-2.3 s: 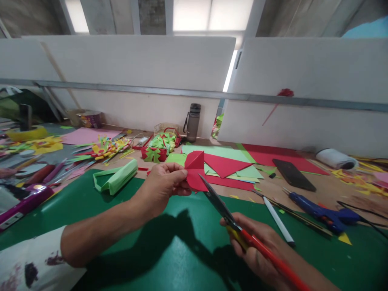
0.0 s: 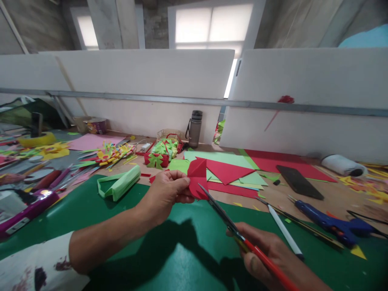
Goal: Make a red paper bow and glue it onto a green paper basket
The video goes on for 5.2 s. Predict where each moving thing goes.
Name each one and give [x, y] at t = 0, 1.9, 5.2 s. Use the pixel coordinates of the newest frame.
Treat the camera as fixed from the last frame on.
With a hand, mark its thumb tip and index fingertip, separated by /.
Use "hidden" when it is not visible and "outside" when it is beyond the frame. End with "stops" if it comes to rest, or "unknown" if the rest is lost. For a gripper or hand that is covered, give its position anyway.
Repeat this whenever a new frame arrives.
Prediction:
folded red paper piece: [198, 179] [200, 184] [190, 187]
left hand: [196, 179]/[188, 183] [198, 184]/[189, 186] [185, 183]/[181, 179]

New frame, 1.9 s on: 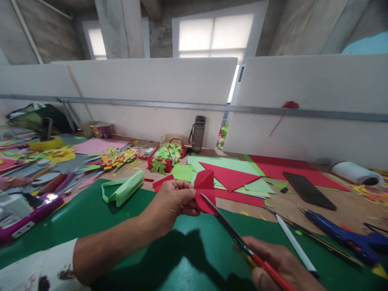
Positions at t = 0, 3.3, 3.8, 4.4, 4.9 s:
folded red paper piece: [206, 192] [195, 195] [195, 198] [199, 204] [197, 205]
red and yellow handled scissors: hidden hidden [251, 254] [245, 251] [243, 252]
left hand: [203, 192]/[194, 193] [190, 191]/[186, 187] [190, 192]/[186, 189] [194, 197]/[188, 192] [192, 197]/[187, 195]

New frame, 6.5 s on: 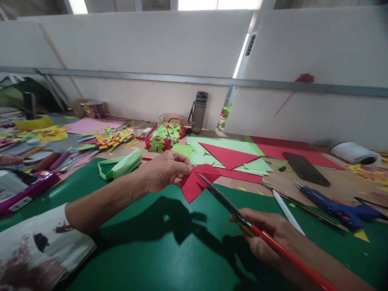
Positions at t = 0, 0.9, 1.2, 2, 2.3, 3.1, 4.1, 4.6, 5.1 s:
right hand: [244, 237]/[232, 238] [242, 237]/[236, 238] [243, 237]/[237, 239] [248, 237]/[237, 240] [248, 235]/[236, 239] [242, 235]/[237, 241] [239, 240]/[236, 240] [238, 242]/[235, 241] [237, 245]/[236, 241]

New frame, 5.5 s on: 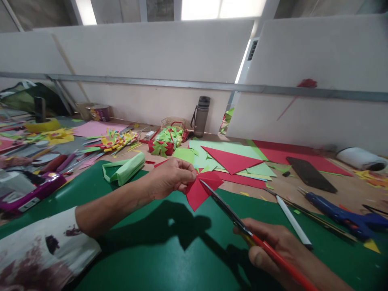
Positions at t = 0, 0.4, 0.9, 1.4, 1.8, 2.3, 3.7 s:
folded red paper piece: [201, 189] [200, 186] [199, 177] [200, 178] [199, 176] [201, 181] [201, 182]
left hand: [196, 182]/[193, 179] [195, 179]/[192, 176] [194, 172]/[189, 169] [196, 174]/[189, 170] [193, 172]/[187, 168] [194, 176]/[191, 171] [197, 177]/[192, 173]
right hand: [241, 254]/[237, 249] [244, 255]/[238, 244] [244, 251]/[235, 244] [241, 247]/[236, 246] [260, 250]/[237, 244] [253, 250]/[234, 248] [247, 250]/[239, 251]

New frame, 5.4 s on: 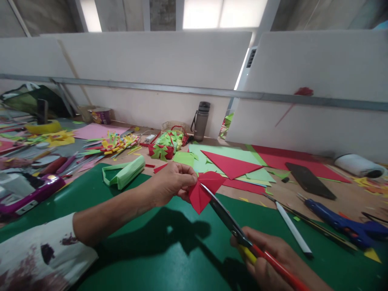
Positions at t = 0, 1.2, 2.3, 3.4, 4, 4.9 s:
folded red paper piece: [204, 190] [204, 191] [216, 217] [218, 221] [221, 227] [220, 223]
red and yellow handled scissors: [244, 240] hidden [242, 248] stops
left hand: [200, 185]/[194, 183] [200, 185]/[195, 184] [217, 209]/[206, 211] [217, 215]/[220, 219] [222, 220]/[222, 225] [218, 214]/[213, 219]

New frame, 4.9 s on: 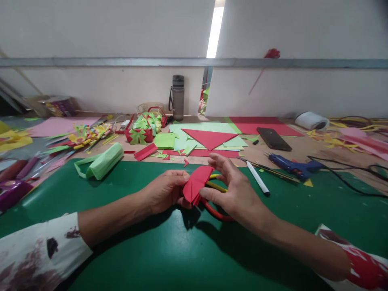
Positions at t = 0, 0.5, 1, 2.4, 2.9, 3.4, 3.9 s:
folded red paper piece: [196, 185] [197, 183] [199, 191] [203, 197] [203, 196] [207, 195] [208, 196]
left hand: [194, 178]/[191, 184] [195, 180]/[196, 186] [200, 186]/[196, 192] [204, 193]/[203, 196] [207, 192]/[209, 193] [204, 188]/[200, 191] [204, 188]/[201, 194]
right hand: [200, 187]/[207, 156] [200, 190]/[204, 158] [205, 188]/[203, 161] stops

